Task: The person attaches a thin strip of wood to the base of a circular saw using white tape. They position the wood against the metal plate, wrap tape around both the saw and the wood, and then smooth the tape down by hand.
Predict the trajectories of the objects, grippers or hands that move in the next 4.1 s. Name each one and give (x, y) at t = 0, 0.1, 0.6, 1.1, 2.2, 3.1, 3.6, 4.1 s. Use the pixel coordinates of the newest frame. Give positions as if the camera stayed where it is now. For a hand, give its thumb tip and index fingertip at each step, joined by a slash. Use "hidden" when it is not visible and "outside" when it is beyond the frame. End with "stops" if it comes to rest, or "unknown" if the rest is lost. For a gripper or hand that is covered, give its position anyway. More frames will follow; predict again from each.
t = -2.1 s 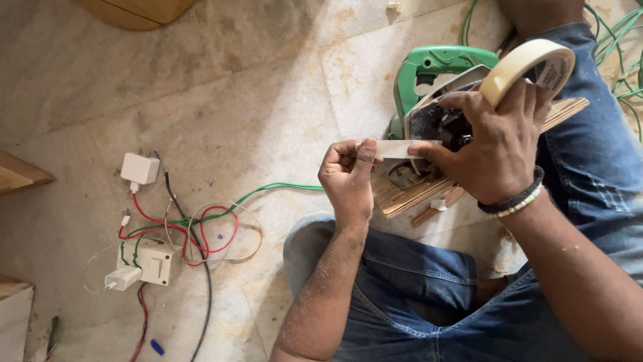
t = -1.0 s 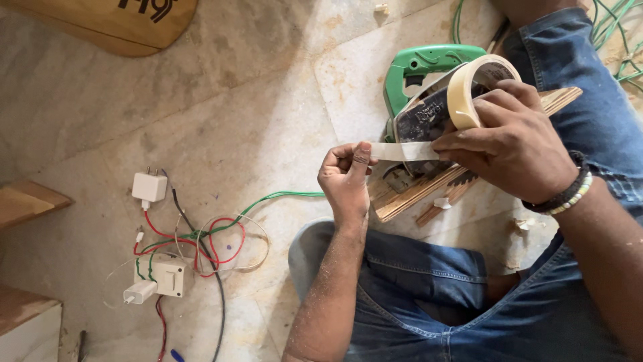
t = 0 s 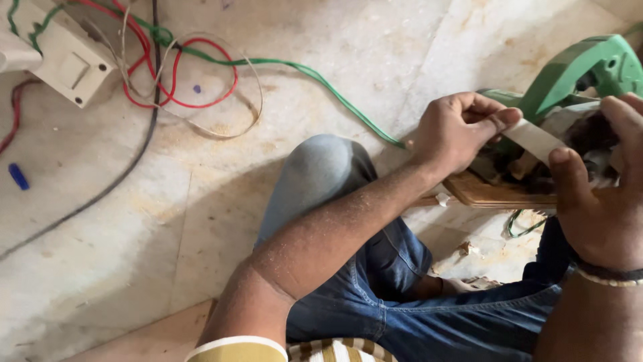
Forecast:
roll of masking tape: hidden hidden hidden hidden outside outside outside (641, 138)
left hand: (518, 116)/(501, 119) (518, 118)/(502, 121) (522, 118)/(505, 123) (516, 116)/(502, 123) (518, 117)/(508, 113) (523, 133)/(534, 123) (524, 135)/(533, 129) (485, 86)/(485, 80)
right hand: (552, 148)/(605, 110) (552, 146)/(596, 112) (562, 156)/(585, 120) (557, 160)/(591, 127) (561, 158)/(594, 126) (536, 136)/(593, 114) (534, 127)/(602, 98) (526, 126)/(587, 89)

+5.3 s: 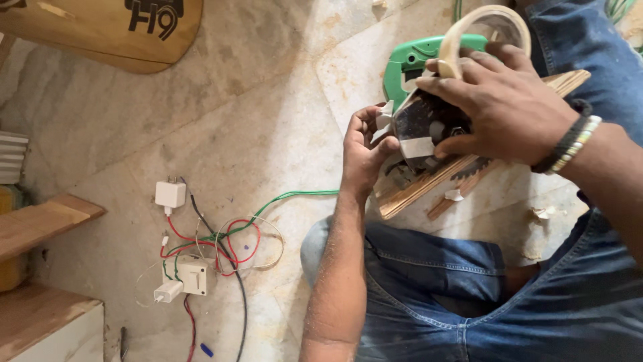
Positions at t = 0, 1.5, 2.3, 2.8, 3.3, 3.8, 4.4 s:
roll of masking tape: (486, 46) (495, 95) (510, 47) (503, 39) (502, 43) stops
short piece of white tape: (384, 117) (382, 125) (387, 126) (379, 122) (387, 118) (379, 122) (354, 105)
left hand: (393, 142)/(379, 109) (393, 139)/(377, 114) (394, 141)/(382, 113) (391, 134)/(376, 112) (393, 138)/(379, 109) (395, 133)/(372, 112) (395, 141)/(350, 106)
right hand: (440, 157)/(416, 79) (429, 159)/(442, 143) (416, 144)/(445, 52) (435, 143)/(436, 63) (411, 153)/(443, 61) (415, 152)/(439, 62) (418, 121)/(437, 61)

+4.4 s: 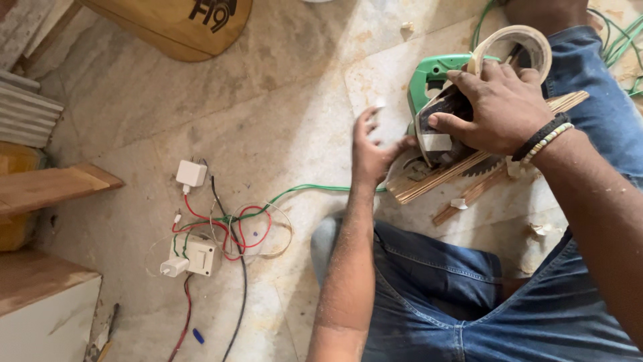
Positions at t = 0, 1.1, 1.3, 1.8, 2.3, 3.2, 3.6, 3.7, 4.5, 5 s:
roll of masking tape: (511, 60) outside (590, 94) (507, 89) (491, 87) (509, 77) (512, 58) (511, 58) (496, 61) (495, 61)
short piece of white tape: (378, 106) (407, 143) (465, 148) (433, 129) (424, 132) (431, 131) stops
left hand: (412, 140)/(373, 108) (407, 144)/(384, 117) (444, 151)/(441, 112) (437, 134)/(428, 115) (414, 130)/(414, 133) stops
right hand: (437, 120)/(456, 73) (583, 151)/(618, 106) (492, 163)/(509, 113) (447, 128)/(454, 118) (433, 129)/(445, 122) (448, 130)/(477, 120) (430, 128)/(455, 84) (434, 133)/(454, 82) (457, 133)/(434, 91) (460, 135)/(434, 91)

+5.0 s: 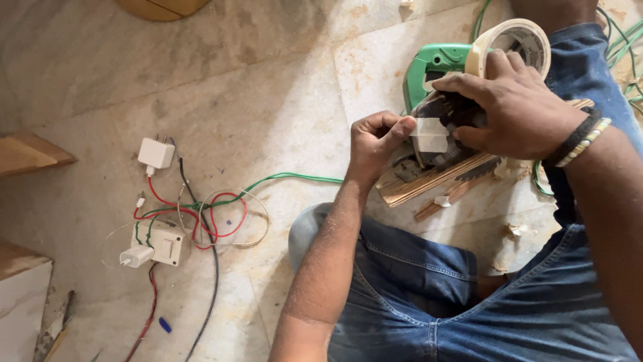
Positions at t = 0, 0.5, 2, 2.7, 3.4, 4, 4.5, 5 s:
left hand: (411, 122)/(409, 131) (411, 122)/(408, 132) (414, 115)/(401, 84) (409, 134)/(383, 90) (414, 148)/(386, 88) (401, 112)/(374, 80) (409, 125)/(390, 82) (390, 114)/(380, 84)
right hand: (459, 135)/(437, 84) (452, 137)/(441, 80) (450, 125)/(461, 79) (443, 129)/(452, 79) (440, 128)/(448, 78) (444, 122)/(440, 80) (433, 110)/(440, 82) (420, 118)/(440, 81)

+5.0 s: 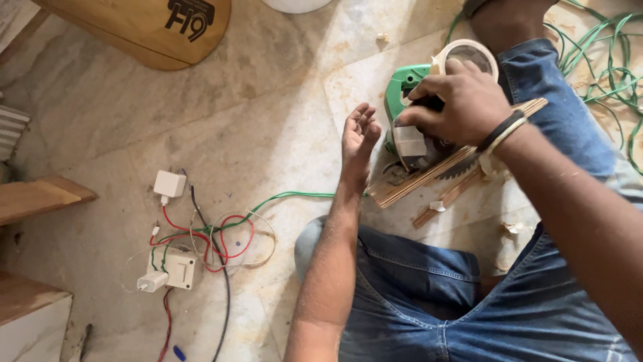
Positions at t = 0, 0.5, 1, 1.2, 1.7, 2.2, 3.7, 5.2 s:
roll of masking tape: (465, 68) (468, 69) (466, 70) (463, 71) (594, 105) (609, 119) (606, 144) (534, 193)
left hand: (375, 127)/(366, 104) (393, 133)/(381, 102) (387, 123)/(369, 101) (390, 139)/(374, 104) (397, 146)/(384, 143) (413, 161)/(392, 149) (502, 174)/(480, 121) (522, 196)/(510, 182)
right hand: (400, 127)/(414, 96) (404, 117)/(412, 98) (408, 140)/(410, 97) (406, 132)/(410, 99) (581, 111)/(574, 106) (585, 121)/(580, 115) (633, 169)/(638, 106) (515, 219)/(529, 156)

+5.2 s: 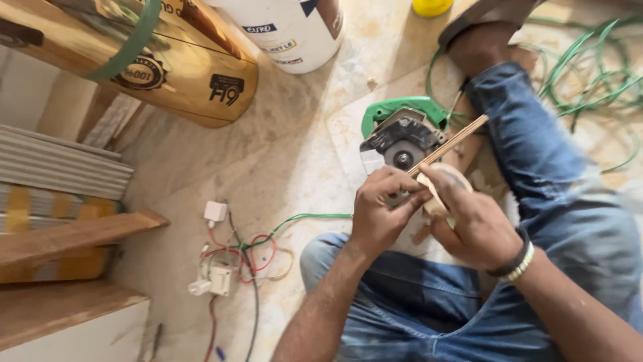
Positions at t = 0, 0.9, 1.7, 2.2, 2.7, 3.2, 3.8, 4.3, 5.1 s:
roll of masking tape: (444, 191) (525, 168) (529, 158) (475, 147) (426, 128) (424, 119) (418, 120) (428, 117) (418, 121)
short piece of white tape: hidden hidden (355, 178) (374, 174) (376, 172) (377, 171) (382, 170) (389, 167) (383, 169)
left hand: (432, 194)/(423, 183) (353, 180)/(346, 180) (354, 182)/(344, 175) (365, 173)/(363, 172) (372, 172)/(369, 171) (366, 169)/(368, 169) (377, 170)/(378, 165) (375, 167)/(371, 150) (376, 175)/(364, 141)
right hand: (438, 215)/(429, 160) (541, 136)/(508, 144) (460, 174)/(469, 160) (412, 178)/(419, 163) (372, 181)/(382, 159) (380, 169)/(391, 150) (382, 171)/(390, 150) (388, 170)/(401, 151) (383, 170)/(390, 152)

